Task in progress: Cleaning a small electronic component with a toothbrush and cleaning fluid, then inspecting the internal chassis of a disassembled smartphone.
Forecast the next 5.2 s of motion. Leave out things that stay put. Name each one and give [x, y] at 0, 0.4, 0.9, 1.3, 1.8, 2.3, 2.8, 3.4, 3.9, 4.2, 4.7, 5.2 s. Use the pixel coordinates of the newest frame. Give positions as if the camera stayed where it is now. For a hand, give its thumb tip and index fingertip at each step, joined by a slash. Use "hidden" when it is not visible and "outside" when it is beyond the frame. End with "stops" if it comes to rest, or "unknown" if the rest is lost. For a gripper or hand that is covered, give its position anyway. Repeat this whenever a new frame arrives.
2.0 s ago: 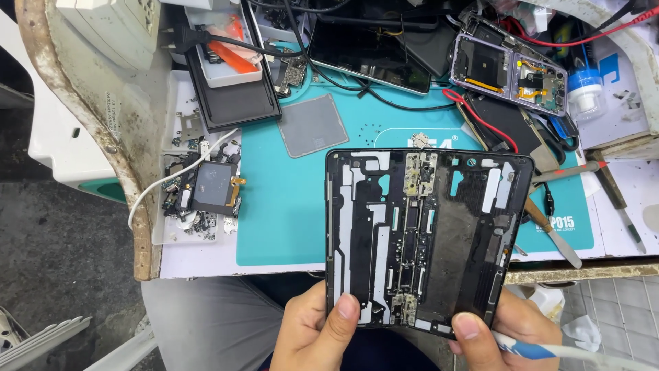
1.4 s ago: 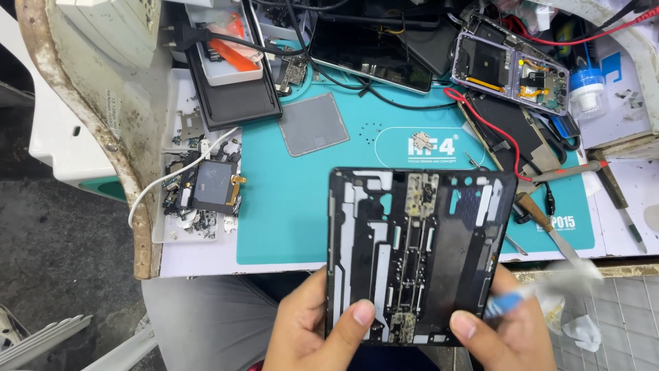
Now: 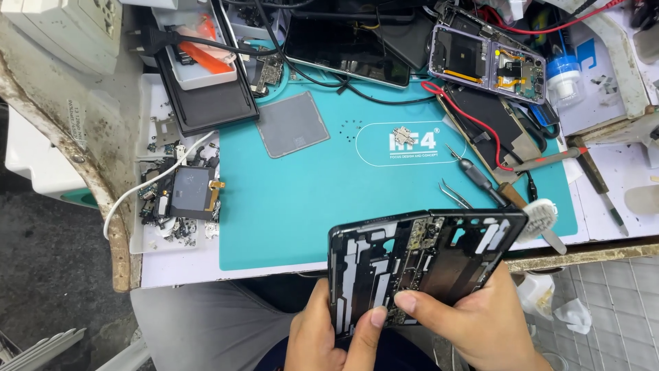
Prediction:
black foldable phone chassis: [414, 270] [413, 268] [404, 261] [404, 262] [398, 244] [400, 243] [406, 248] [411, 258] [419, 261] [404, 257] [377, 263] [379, 265]
blue and white toothbrush: [527, 231] [535, 245] [518, 264] [493, 203] [498, 232] [486, 234] [486, 236] [489, 251] [483, 283] [457, 277] [452, 258] [453, 255]
left hand: [383, 306]/[365, 277] [377, 302]/[363, 291] [368, 297]/[354, 286] [380, 297]/[371, 243] [365, 296]/[356, 269] [375, 304]/[363, 262] [380, 316]/[370, 249] [375, 330]/[374, 240] [394, 336]/[374, 252] [391, 326]/[368, 242] [323, 288]/[354, 241] [327, 296]/[355, 249]
right hand: [400, 294]/[403, 252] [397, 288]/[401, 257] [396, 277]/[395, 280] [421, 268]/[401, 232] [410, 266]/[407, 245] [406, 263]/[399, 243] [413, 265]/[404, 242] [437, 275]/[431, 223] [434, 282]/[448, 254] [409, 275]/[413, 297] [418, 305]/[399, 234] [426, 327]/[395, 240]

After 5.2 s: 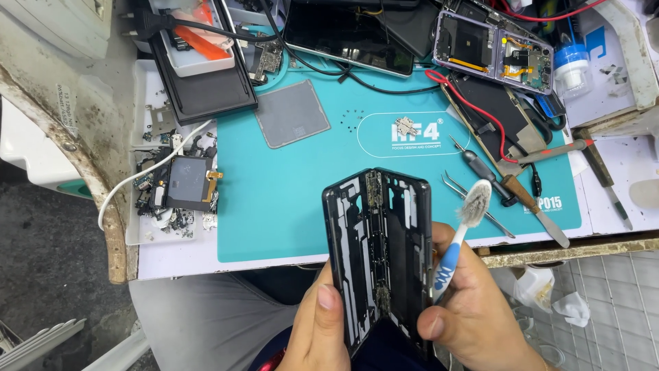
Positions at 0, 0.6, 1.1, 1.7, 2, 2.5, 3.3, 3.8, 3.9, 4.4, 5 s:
black foldable phone chassis: [379, 258] [403, 269] [405, 267] [427, 336] [390, 325] [386, 332] [401, 312] [370, 240] [360, 232] [366, 229] [392, 230]
blue and white toothbrush: [455, 247] [453, 255] [456, 262] [499, 330] [512, 341] [532, 357] [557, 318] [511, 241] [522, 228] [478, 208] [482, 163]
left hand: [325, 289]/[355, 241] [363, 317]/[371, 220] [407, 350]/[370, 246] [385, 321]/[401, 288] [376, 317]/[383, 314] [352, 314]/[325, 332] [309, 361]/[314, 297] [334, 256]/[315, 252] [325, 248]/[308, 245] [336, 244]/[321, 238] [330, 239]/[332, 227]
right hand: [427, 321]/[395, 232] [436, 306]/[415, 219] [428, 324]/[394, 241] [471, 342]/[425, 305] [481, 362]/[452, 327] outside/[456, 315] [475, 322]/[468, 287] [458, 233]/[441, 197] [485, 224]/[465, 193] [432, 209]/[429, 200] [485, 183]/[489, 141]

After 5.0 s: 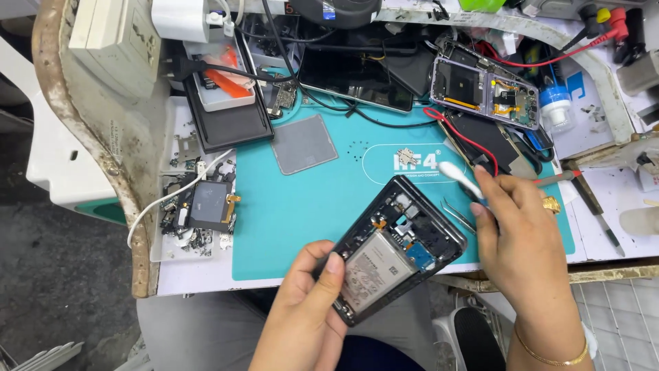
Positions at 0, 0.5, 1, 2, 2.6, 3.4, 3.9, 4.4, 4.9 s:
black foldable phone chassis: [391, 250] [449, 278] [391, 316] [379, 340] [379, 340] [397, 315] [400, 317] stops
blue and white toothbrush: [474, 190] [467, 217] stops
left hand: [334, 258]/[336, 246] [407, 301]/[409, 268] [379, 353]/[366, 262] [393, 368]/[380, 280] [394, 370]/[379, 280] [333, 312]/[351, 255] [329, 322]/[357, 273] [327, 324]/[366, 277] [325, 318]/[359, 272]
right hand: [477, 208]/[480, 170] [444, 342]/[423, 225] [386, 370]/[376, 266] [381, 368]/[381, 281] outside/[377, 276] [443, 346]/[425, 274] [451, 336]/[439, 275] [455, 339]/[439, 275] [455, 338]/[431, 272]

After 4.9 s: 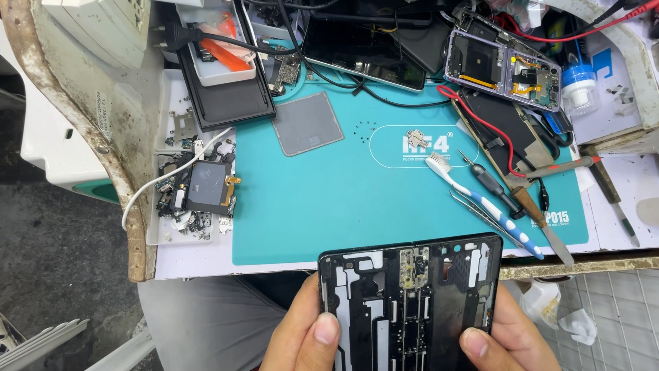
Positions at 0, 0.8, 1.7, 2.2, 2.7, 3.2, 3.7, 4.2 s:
black foldable phone chassis: [411, 314] [408, 299] [410, 303] [405, 300] [430, 329] [380, 227] [382, 238] [378, 237]
left hand: [330, 312]/[366, 262] [390, 317]/[368, 265] [392, 313]/[377, 291] [394, 316]/[376, 270] [398, 351]/[403, 299] [380, 280]/[377, 255] [381, 288]/[371, 279] [385, 291]/[374, 273]
right hand: [466, 332]/[440, 261] [406, 319]/[408, 282] [395, 312]/[398, 307] [401, 325]/[400, 302] [450, 307]/[425, 229] [419, 284]/[429, 235] [403, 293]/[413, 242] [410, 293]/[405, 230]

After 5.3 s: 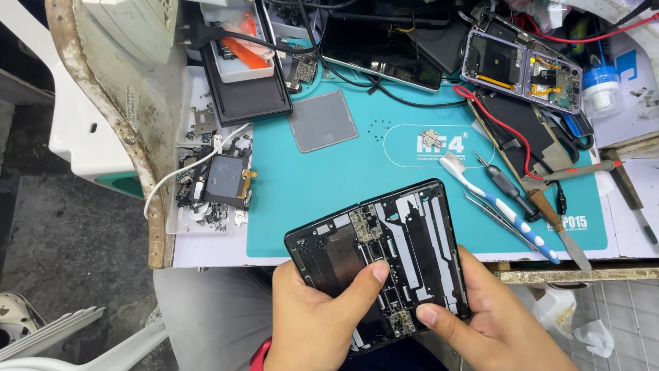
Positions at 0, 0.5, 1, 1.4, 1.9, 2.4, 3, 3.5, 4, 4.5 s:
black foldable phone chassis: [381, 268] [379, 272] [379, 279] [374, 279] [375, 282] [375, 279] [345, 253] [378, 223] [421, 290] [355, 255]
left hand: [382, 263]/[379, 260] [381, 268]/[378, 260] [391, 276]/[383, 245] [389, 277]/[379, 257] [387, 279]/[378, 264] [383, 273]/[375, 260] [374, 263]/[369, 236] [338, 261]/[346, 220] [341, 312]/[368, 293] [377, 313]/[354, 277]
right hand: [421, 305]/[411, 241] [418, 306]/[413, 239] [422, 312]/[409, 239] [418, 313]/[409, 244] [415, 314]/[415, 243] [417, 309]/[434, 267] [440, 281]/[428, 236] [436, 272]/[441, 219] [485, 245]/[440, 226] [455, 137]/[452, 131]

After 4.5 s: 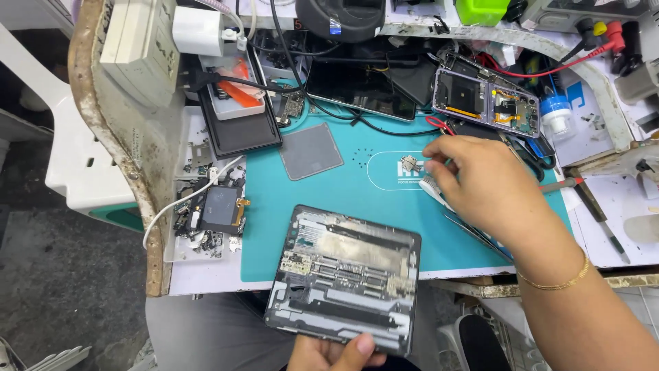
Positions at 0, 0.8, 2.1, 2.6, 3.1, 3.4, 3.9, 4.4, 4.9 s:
black foldable phone chassis: [346, 278] [362, 251] stops
small silver metal bracket: [411, 164] [376, 239] [360, 250] [357, 251] [364, 251] [378, 231] [360, 248] stops
left hand: [369, 335]/[347, 300] [393, 326]/[393, 333] [351, 307]/[348, 257] [351, 308]/[348, 253] [350, 299]/[342, 255] stops
right hand: [432, 164]/[429, 159] [380, 236]/[379, 238] [363, 243]/[360, 244] [366, 250]/[357, 245] [367, 258]/[368, 252] [380, 234]/[376, 229] [370, 247]/[368, 245] [365, 246]/[358, 245] [365, 244]/[363, 243]

